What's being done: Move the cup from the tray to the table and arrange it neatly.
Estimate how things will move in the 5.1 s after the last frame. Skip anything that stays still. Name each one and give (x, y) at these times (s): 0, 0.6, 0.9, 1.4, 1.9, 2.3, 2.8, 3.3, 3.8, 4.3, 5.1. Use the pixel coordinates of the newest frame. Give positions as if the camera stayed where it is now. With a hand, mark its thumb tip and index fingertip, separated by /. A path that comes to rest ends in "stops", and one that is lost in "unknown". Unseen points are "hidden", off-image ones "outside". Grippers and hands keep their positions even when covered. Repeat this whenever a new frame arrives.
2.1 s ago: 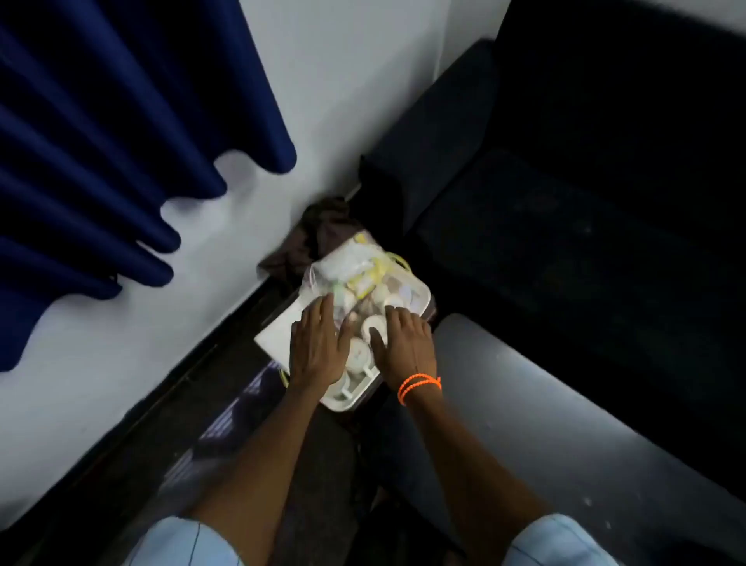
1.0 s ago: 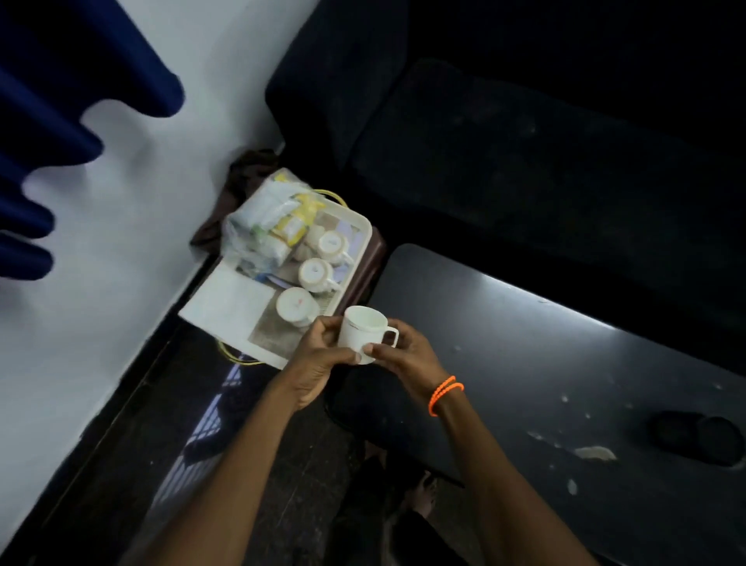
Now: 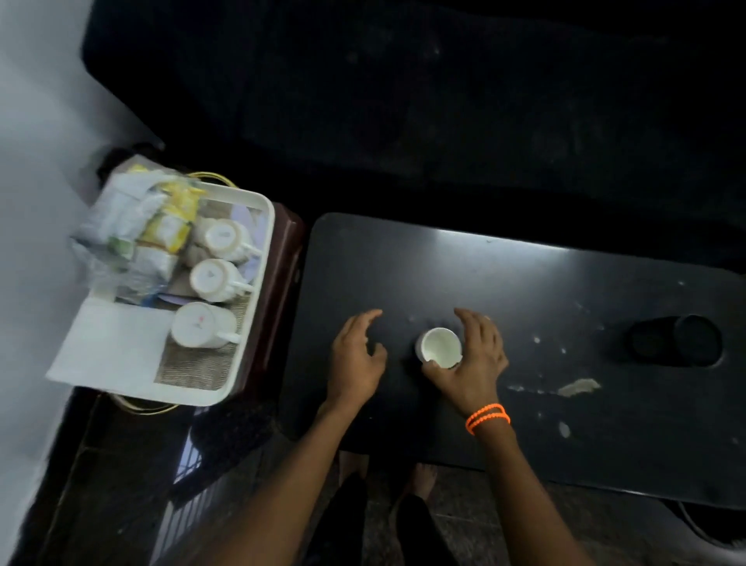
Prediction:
plain white mug: (203, 326) (199, 324) (285, 334) (394, 369) (427, 366) (434, 366) stops
patterned white teacup: (216, 280) (216, 280) (216, 280) (216, 280) (216, 280) (216, 280) (217, 280) (337, 310) (400, 325) (407, 334) (408, 335)
left hand: (377, 349)/(379, 314) (208, 309)/(194, 325) (290, 346)/(272, 328) (395, 395)/(392, 351) (427, 391)/(423, 345) (381, 349)/(371, 310) (231, 266)/(207, 266) (348, 340)/(323, 296) (412, 345)/(391, 308) (409, 359)/(401, 320) (211, 221)/(222, 230)
right hand: (426, 364)/(455, 315) (233, 339)/(245, 334) (292, 357)/(297, 340) (392, 399)/(409, 374) (422, 396)/(436, 383) (376, 374)/(380, 374) (235, 299)/(241, 281) (362, 315)/(360, 303) (422, 323)/(418, 313) (436, 329)/(423, 320) (224, 255)/(243, 240)

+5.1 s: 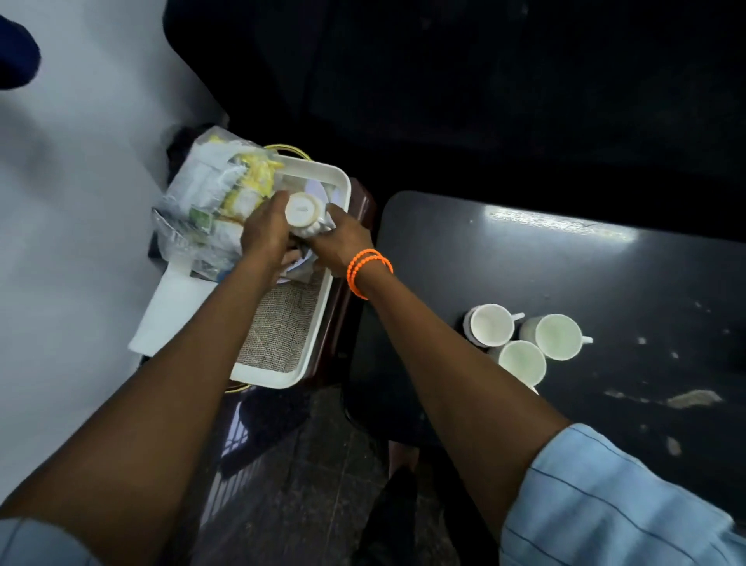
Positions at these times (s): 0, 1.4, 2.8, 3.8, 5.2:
plain white mug: (555, 336) (555, 336) (555, 336) (555, 336) (604, 375)
plain white mug: (520, 363) (520, 363) (538, 392) (528, 429) (585, 446)
patterned white teacup: (307, 215) (564, 290) (571, 312) stops
left hand: (286, 193)/(295, 204) (562, 310)/(568, 268) (503, 364)/(509, 374) (485, 410)/(485, 404) (573, 350)/(602, 363)
right hand: (299, 229)/(316, 214) (580, 312)/(586, 280) (548, 417)/(545, 390) (523, 456)/(526, 425) (642, 378)/(617, 377)

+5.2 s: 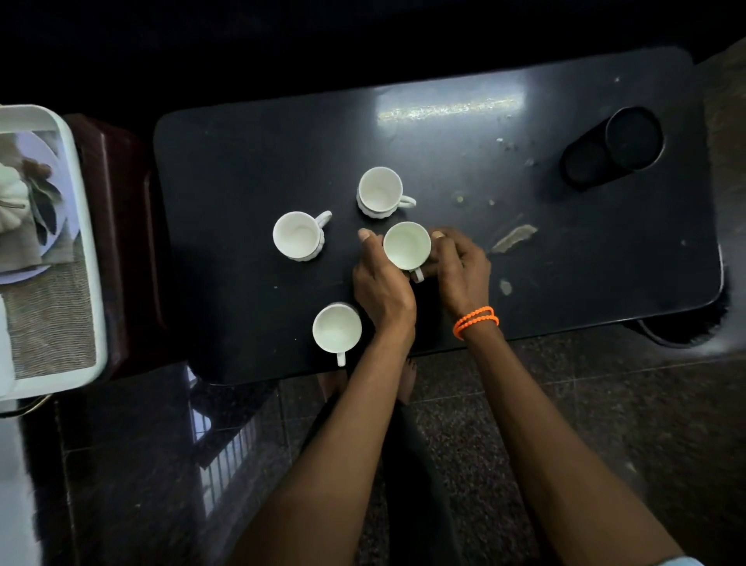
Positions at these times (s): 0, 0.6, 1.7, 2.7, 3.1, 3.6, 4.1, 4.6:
plain white mug: (407, 246) (444, 308) (443, 299) stops
patterned white teacup: (298, 236) (298, 236) (298, 236) (298, 236) (298, 236) (298, 236) (294, 224) (316, 222)
patterned white teacup: (380, 193) (380, 193) (380, 193) (423, 214) stops
left hand: (361, 232)/(400, 235) (408, 296)/(438, 290) (391, 152)/(406, 181) (417, 131)/(421, 154) (412, 131)/(422, 156) (348, 130)/(360, 166) (245, 153)/(284, 194) (271, 160)/(314, 208)
right hand: (437, 236)/(422, 243) (479, 306)/(464, 305) (448, 231)/(424, 235) (451, 167)/(422, 188) (450, 171)/(421, 190) (484, 160)/(456, 165) (318, 167)/(294, 210) (349, 163)/(316, 204)

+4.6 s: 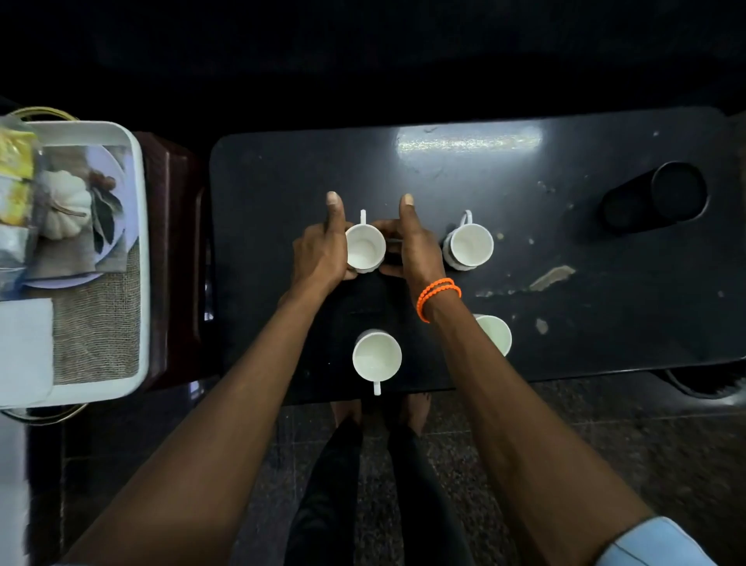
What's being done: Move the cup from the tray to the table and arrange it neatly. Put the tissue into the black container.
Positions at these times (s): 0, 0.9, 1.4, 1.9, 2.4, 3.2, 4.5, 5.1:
white paper tissue: (24, 350) (24, 350) (24, 350) (24, 350) (5, 335) (394, 180) (711, 182) (675, 213)
black cylindrical container: (655, 198) (655, 198) (655, 198) (655, 198) (655, 198) (655, 198) (655, 198) (630, 225)
left hand: (334, 189)/(364, 236) (338, 301)/(367, 323) (148, 283)/(211, 290) outside outside (378, 162)/(384, 170) (640, 140)/(616, 173) (624, 166)/(646, 195)
right hand: (406, 197)/(366, 232) (404, 312)/(389, 342) (250, 277)/(255, 284) outside/(36, 288) outside/(14, 317) (426, 197)/(418, 169) outside/(736, 199) (730, 233)/(696, 217)

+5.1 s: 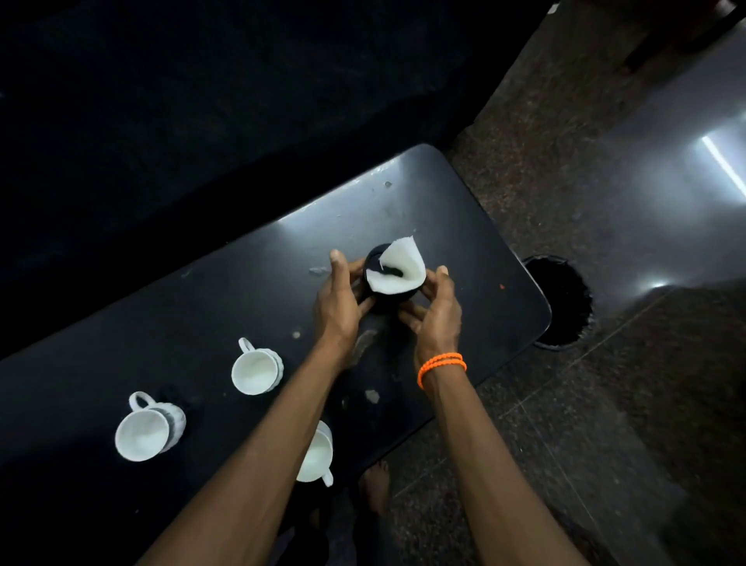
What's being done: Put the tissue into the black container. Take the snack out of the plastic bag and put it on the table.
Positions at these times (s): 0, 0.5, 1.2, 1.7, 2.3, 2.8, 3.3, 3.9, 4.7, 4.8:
white paper tissue: (399, 268) (374, 338) (373, 355) (367, 353) stops
black cylindrical container: (390, 278) (371, 339) (372, 357) (368, 350) stops
clear plastic zip bag: outside outside outside outside outside outside outside outside (33, 555) outside
left hand: (335, 253)/(372, 261) (304, 329)/(343, 329) (305, 351)/(343, 347) (298, 343)/(335, 342) outside/(64, 370) outside outside outside outside outside
right hand: (439, 271)/(408, 271) (418, 335)/(389, 336) (409, 356)/(383, 360) (416, 340)/(402, 343) outside/(43, 331) outside outside outside outside/(40, 507) outside/(2, 525)

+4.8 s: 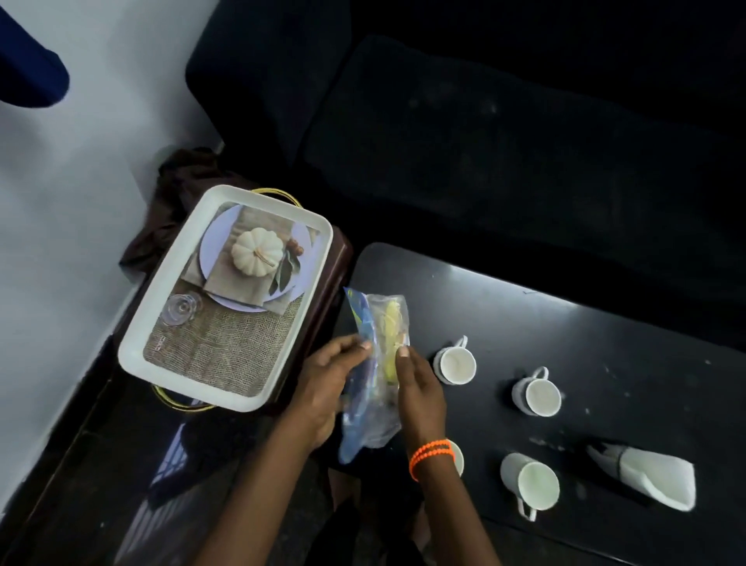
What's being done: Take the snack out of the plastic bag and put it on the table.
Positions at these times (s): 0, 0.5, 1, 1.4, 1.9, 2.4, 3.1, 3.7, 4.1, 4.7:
clear plastic zip bag: (374, 371) (389, 364) (389, 360) (377, 364) (371, 375) (390, 370) (348, 374) (358, 376) (369, 353) (337, 363)
brown and orange snack packet: hidden hidden (354, 373) (348, 361) (438, 273) (410, 278) stops
yellow Zoff snack packet: (390, 338) (388, 351) (379, 347) (375, 331) (365, 345) (375, 348) (403, 304) (407, 299) stops
green snack packet: hidden hidden hidden hidden (382, 367) (387, 362) (369, 359) (355, 357) (366, 335) (334, 347)
left hand: (369, 345)/(375, 346) (371, 361)/(356, 349) (330, 358)/(338, 354) (311, 356)/(318, 353) (307, 355)/(316, 356) (333, 343)/(340, 349) (291, 344)/(299, 354) (302, 356)/(312, 362) (315, 350)/(323, 357) (289, 345)/(292, 352)
right hand: (400, 351)/(398, 347) (424, 351)/(414, 376) (361, 370)/(370, 373) (333, 362)/(352, 359) (438, 280)/(439, 275) (418, 303)/(413, 303) (429, 327)/(418, 306) (430, 293)/(442, 278) (350, 354)/(359, 346) (320, 371)/(324, 333)

